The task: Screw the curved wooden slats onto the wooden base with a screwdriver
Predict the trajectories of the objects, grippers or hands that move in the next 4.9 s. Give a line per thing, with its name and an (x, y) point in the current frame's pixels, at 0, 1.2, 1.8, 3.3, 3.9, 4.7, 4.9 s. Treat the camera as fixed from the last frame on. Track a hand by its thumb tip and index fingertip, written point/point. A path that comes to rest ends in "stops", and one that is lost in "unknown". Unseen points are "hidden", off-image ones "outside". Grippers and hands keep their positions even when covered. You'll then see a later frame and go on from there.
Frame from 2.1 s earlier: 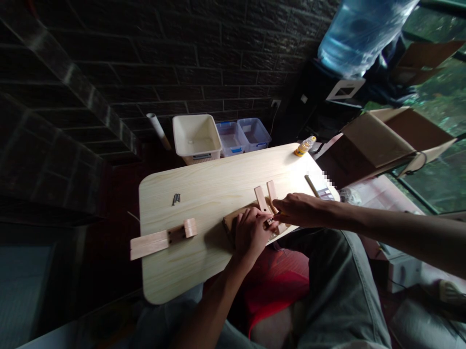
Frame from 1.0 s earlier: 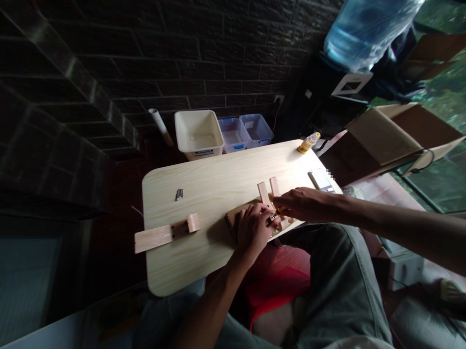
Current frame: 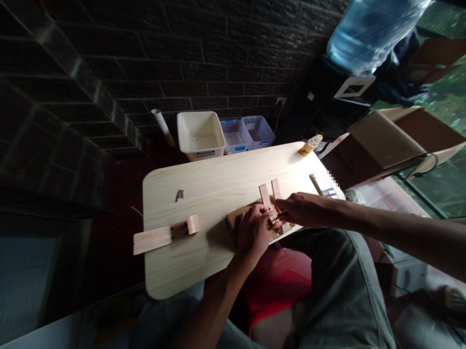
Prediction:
yellow and black screwdriver: (282, 214) (287, 212) (293, 204) (289, 195) (287, 182) (284, 172) (284, 170)
brown base with two curved wooden slats: (260, 218) (263, 219) (268, 217) (274, 214) (275, 210) (276, 196) (277, 196)
left hand: (277, 223)/(275, 214) (272, 223)/(274, 219) (274, 224)/(274, 219) (281, 228)/(267, 214) (273, 209)/(259, 201) (270, 192)/(268, 185) (270, 193)/(267, 186)
right hand: (281, 219)/(278, 211) (286, 211)/(275, 213) (297, 214)/(282, 212) (292, 200)/(281, 199) (287, 184)/(282, 183) (284, 168)/(283, 176) (285, 166)/(284, 175)

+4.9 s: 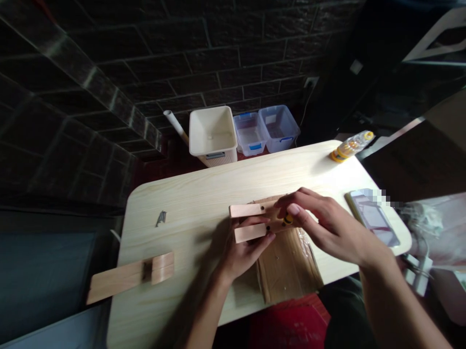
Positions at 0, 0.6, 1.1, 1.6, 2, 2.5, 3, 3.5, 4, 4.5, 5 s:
yellow and black screwdriver: (289, 219) (293, 217) (304, 221) (302, 220) (296, 225) (295, 222) stops
right hand: (290, 213)/(288, 226) (300, 206)/(283, 217) (317, 230)/(296, 210) (306, 230)/(299, 209) (305, 236)/(293, 216) (297, 231)/(299, 215) (297, 230)/(297, 216) (299, 230)/(300, 215) (294, 227)/(299, 213) (301, 228)/(305, 214) (295, 226)/(301, 213)

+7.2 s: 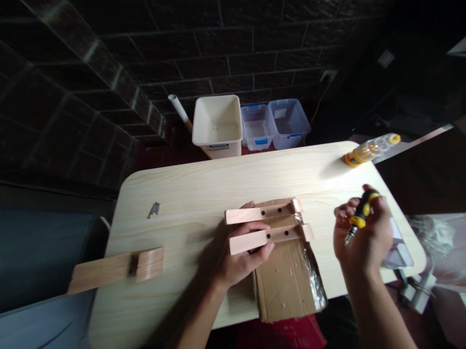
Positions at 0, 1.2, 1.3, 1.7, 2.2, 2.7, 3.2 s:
yellow and black screwdriver: (361, 213) (372, 240) (375, 247) (323, 230) (310, 228) stops
right hand: (377, 194)/(366, 188) (370, 242)/(369, 216) (364, 250)/(350, 220) (311, 237)/(310, 223) (296, 234)/(298, 225) stops

